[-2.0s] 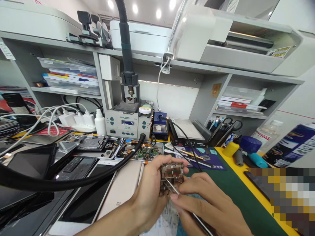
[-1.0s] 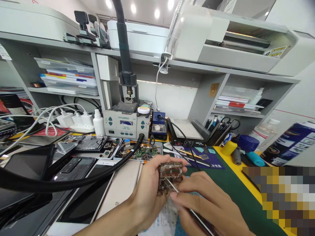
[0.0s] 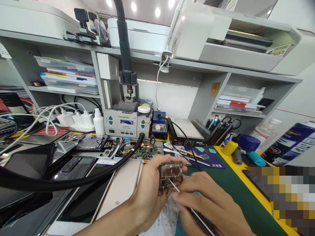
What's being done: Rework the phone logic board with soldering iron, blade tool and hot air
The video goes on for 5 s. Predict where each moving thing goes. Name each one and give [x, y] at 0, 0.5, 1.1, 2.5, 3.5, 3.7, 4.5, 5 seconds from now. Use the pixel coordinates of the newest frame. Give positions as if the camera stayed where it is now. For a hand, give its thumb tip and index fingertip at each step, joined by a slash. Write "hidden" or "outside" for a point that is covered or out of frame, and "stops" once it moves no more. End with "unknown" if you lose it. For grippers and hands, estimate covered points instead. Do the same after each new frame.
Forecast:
metal tweezers: [191, 209] [191, 210] [191, 210] [192, 212] [196, 205] [196, 205] [197, 207] [196, 209]
right hand: [184, 197]/[175, 203] [185, 198]/[176, 204] [184, 197]/[176, 202] [186, 197]/[176, 204] [187, 192]/[178, 197] [186, 191]/[178, 196] [188, 192]/[178, 199] [187, 195]/[178, 201]

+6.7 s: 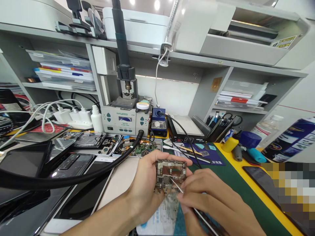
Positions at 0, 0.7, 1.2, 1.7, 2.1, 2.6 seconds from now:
phone logic board: [170, 175] [171, 175] [170, 175] [167, 172] [156, 159] [159, 163]
metal tweezers: [196, 210] [196, 210] [197, 206] [242, 152] [211, 146] [188, 154]
left hand: [168, 154]/[190, 161] [167, 154]/[190, 161] [167, 154]/[190, 162] [166, 151]/[186, 156] [155, 143]/[168, 142] [159, 146]/[170, 146]
right hand: [188, 195]/[180, 204] [190, 197]/[180, 205] [188, 193]/[180, 199] [215, 138]/[212, 138] [196, 146]/[193, 146] [197, 157]/[192, 157]

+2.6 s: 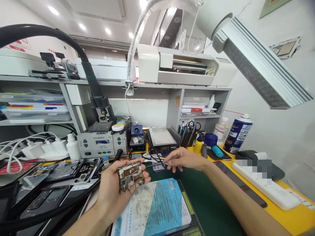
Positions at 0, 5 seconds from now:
phone logic board: [131, 176] [141, 190]
left hand: [130, 162]/[142, 159] [138, 172]/[153, 173]
right hand: [166, 164]/[164, 164] [152, 205]/[144, 213]

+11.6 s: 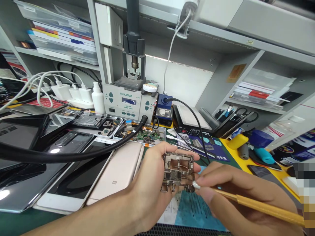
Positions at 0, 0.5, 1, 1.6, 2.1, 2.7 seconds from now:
gold-handled blade tool: [244, 201] [240, 198] [240, 198] [242, 192] [247, 192] [250, 193]
left hand: [174, 147]/[196, 155] [176, 148]/[198, 157] [176, 149]/[198, 156] [180, 150]/[200, 156] [177, 149]/[204, 157] [176, 150]/[207, 158]
right hand: [205, 184]/[198, 188] [197, 183]/[191, 188] [197, 187]/[191, 191] [198, 186]/[192, 191] [197, 187]/[202, 192] [198, 187]/[200, 193]

